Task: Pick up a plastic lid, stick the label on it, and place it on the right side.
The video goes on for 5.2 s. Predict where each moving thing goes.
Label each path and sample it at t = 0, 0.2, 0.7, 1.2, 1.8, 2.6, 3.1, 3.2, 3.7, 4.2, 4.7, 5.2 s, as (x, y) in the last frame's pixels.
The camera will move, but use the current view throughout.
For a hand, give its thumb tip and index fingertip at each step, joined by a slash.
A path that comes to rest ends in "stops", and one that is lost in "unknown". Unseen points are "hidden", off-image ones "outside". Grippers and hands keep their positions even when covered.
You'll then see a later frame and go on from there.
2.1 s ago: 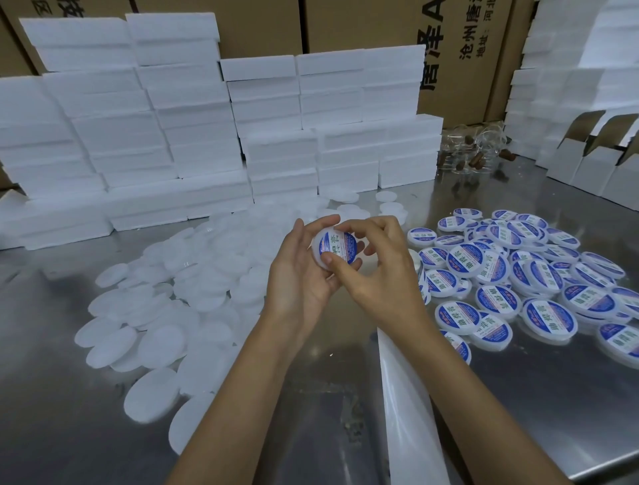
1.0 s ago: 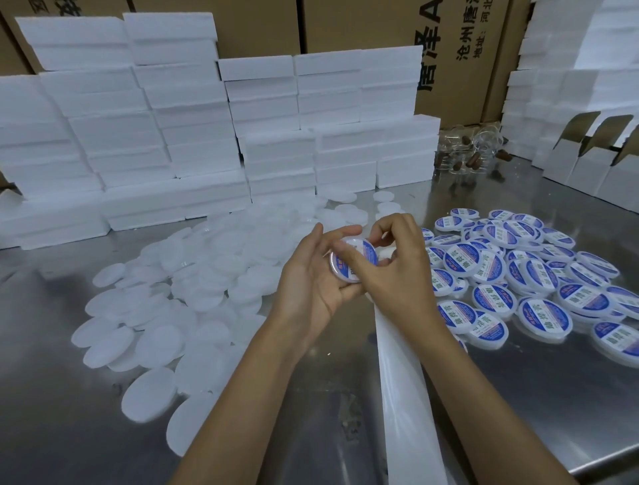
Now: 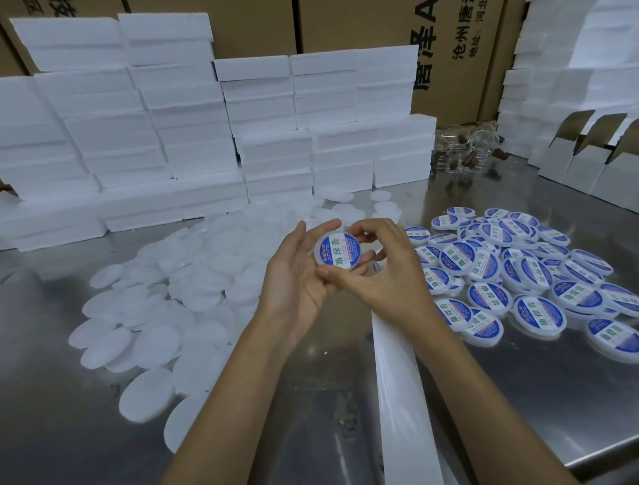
round plastic lid with blue label: (337, 251) (400, 217) (450, 222) hidden hidden hidden hidden hidden hidden hidden hidden hidden
round white plastic lid: hidden hidden hidden (302, 232) (305, 229) (299, 245) (335, 293) (331, 281) (322, 269) (319, 279) (308, 269) (306, 252)
round blue and white label: hidden hidden hidden hidden hidden (382, 295) (373, 305) (372, 300) (353, 293) (356, 291) (361, 223) (306, 249)
left hand: (311, 223)/(344, 225) (313, 228)/(318, 222) (296, 273)/(302, 267) (292, 271)/(303, 258) (292, 275)/(302, 260) (307, 233)/(300, 216) (364, 287)/(352, 280) (361, 292)/(345, 268) (346, 285)/(335, 253) (344, 266)/(333, 257) (300, 239)/(317, 250) (268, 230)/(310, 230)
right hand: (321, 268)/(347, 235) (382, 224)/(407, 208) (435, 226)/(450, 205) (308, 233)/(295, 225) (309, 218)/(311, 221) (318, 230)/(304, 236) (378, 291)/(370, 287) (370, 294)/(365, 284) (349, 292)/(351, 273) (355, 292)/(362, 279) (360, 225)/(368, 211) (302, 255)/(312, 237)

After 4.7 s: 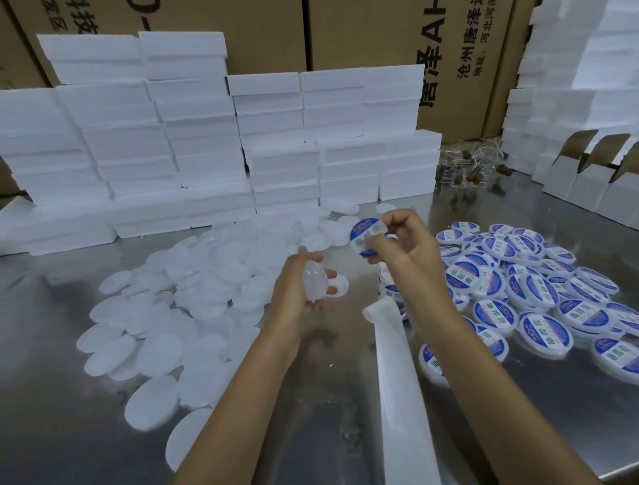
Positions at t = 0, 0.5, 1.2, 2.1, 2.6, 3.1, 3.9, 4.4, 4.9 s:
round white plastic lid: (315, 281) (314, 264) (317, 266) (317, 264) (325, 265) (335, 268) (340, 254) (359, 243) (490, 248)
round blue and white label: (368, 237) (314, 262) (318, 264) (316, 264) (325, 265) (335, 268) (341, 254) (359, 243) (490, 248)
left hand: (308, 251)/(324, 262) (277, 241)/(318, 242) (294, 240)/(325, 245) (288, 239)/(329, 242) (292, 238)/(335, 241) (305, 239)/(351, 245) (349, 266)/(344, 231) (300, 237)/(321, 235) (308, 263)/(321, 259)
right hand: (368, 239)/(375, 225) (310, 267)/(320, 249) (311, 270)/(325, 253) (329, 253)/(344, 283) (324, 254)/(351, 284) (335, 250)/(357, 292) (360, 242)/(356, 279) (373, 237)/(373, 273) (496, 247)/(467, 257)

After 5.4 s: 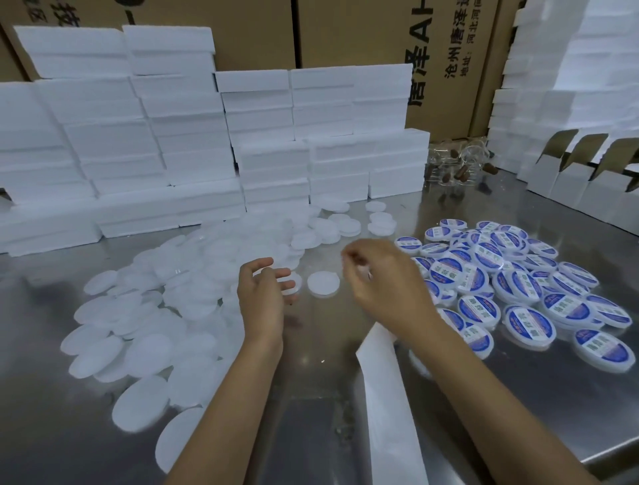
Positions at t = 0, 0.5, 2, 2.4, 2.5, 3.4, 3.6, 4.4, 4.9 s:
round white plastic lid: (323, 283) (322, 278) (362, 307) (344, 300) (344, 301) (349, 306) (353, 306) (369, 312) (326, 273)
round blue and white label: hidden hidden (380, 320) (368, 315) (368, 314) (372, 318) (373, 319) (411, 301) (342, 262)
left hand: (265, 278)/(273, 260) (274, 279)/(285, 264) (388, 327)/(381, 300) (370, 316)/(368, 291) (367, 310)/(369, 292) (363, 301)/(372, 296) (367, 302)/(377, 296) (382, 313)/(392, 308) (292, 246)/(334, 253)
right hand: (350, 258)/(346, 259) (321, 276)/(323, 278) (395, 293)/(402, 309) (377, 312)/(377, 294) (375, 313)/(374, 294) (379, 314)/(378, 301) (382, 315)/(383, 306) (410, 304)/(426, 304) (335, 265)/(350, 247)

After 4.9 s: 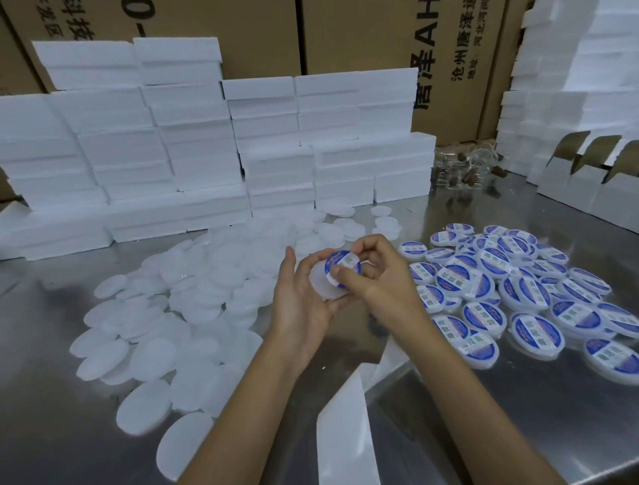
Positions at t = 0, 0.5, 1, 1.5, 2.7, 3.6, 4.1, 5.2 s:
round white plastic lid: (327, 279) (337, 280) (336, 278) (338, 271) (348, 274) (458, 226) (482, 250) hidden
round white plastic lid: (291, 289) (291, 289) (291, 289) (291, 289) (291, 289) (291, 289) (291, 289) (306, 268)
round blue and white label: (342, 268) (338, 276) (337, 275) (338, 270) (348, 274) (458, 225) (482, 250) hidden
left hand: (293, 252)/(336, 259) (305, 249)/(342, 255) (317, 250)/(348, 257) (305, 248)/(340, 249) (345, 262)/(357, 254) (357, 288)/(355, 260) (353, 300)/(361, 286) (262, 280)/(273, 260)
right hand: (336, 271)/(351, 253) (327, 279)/(343, 260) (329, 278)/(345, 262) (322, 277)/(359, 284) (368, 253)/(373, 297) (470, 232)/(442, 251) (486, 250)/(462, 257) (316, 276)/(311, 279)

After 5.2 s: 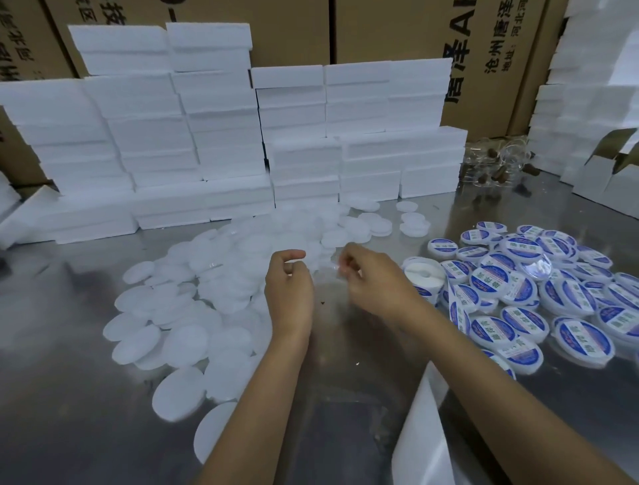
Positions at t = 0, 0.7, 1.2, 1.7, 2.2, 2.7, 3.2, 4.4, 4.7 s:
round white plastic lid: (339, 261) (359, 267) (379, 289) (391, 300) (390, 302) (387, 301) (378, 300) (377, 276) (372, 271)
round blue and white label: hidden hidden hidden (417, 316) (415, 327) (412, 330) (435, 298) (374, 273) (369, 270)
left hand: (294, 272)/(305, 252) (360, 271)/(371, 242) (399, 302)/(393, 274) (407, 313)/(408, 284) (401, 320)/(410, 295) (411, 307)/(407, 293) (398, 280)/(393, 290) (354, 245)/(384, 253) (346, 244)/(378, 250)
right hand: (348, 270)/(343, 273) (388, 260)/(381, 260) (446, 306)/(449, 287) (414, 323)/(429, 304) (405, 325)/(425, 318) (406, 332)/(424, 328) (437, 298)/(458, 296) (375, 273)/(391, 263) (368, 268)/(398, 265)

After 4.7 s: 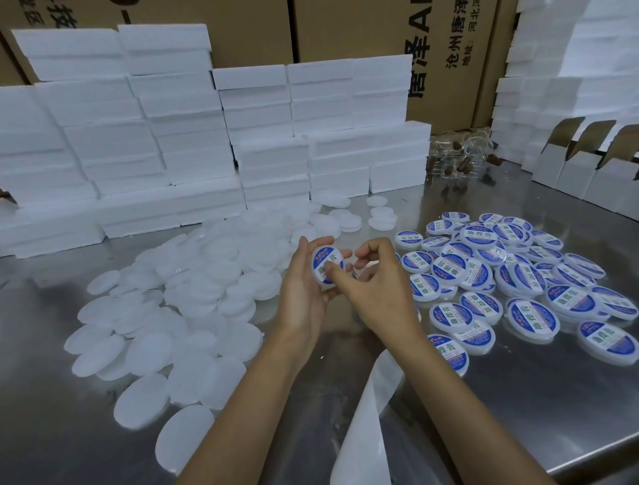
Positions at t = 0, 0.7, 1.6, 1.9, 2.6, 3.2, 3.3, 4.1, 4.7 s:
round white plastic lid: (329, 266) (343, 264) (339, 264) (338, 261) (349, 240) (509, 234) (512, 238) hidden hidden
round blue and white label: (329, 265) (343, 264) (339, 263) (338, 261) (349, 240) (509, 234) (512, 238) hidden hidden
left hand: (305, 242)/(338, 245) (307, 239)/(345, 243) (306, 237)/(347, 239) (305, 237)/(345, 237) (355, 262)/(340, 229) (333, 266)/(334, 250) (327, 268)/(329, 254) (242, 276)/(251, 254) (205, 280)/(209, 256)
right hand: (327, 263)/(356, 258) (328, 255)/(348, 264) (358, 252)/(362, 273) (328, 261)/(359, 283) (364, 232)/(368, 272) (490, 232)/(469, 246) (488, 234)/(467, 248) (299, 258)/(292, 259) (262, 271)/(265, 276)

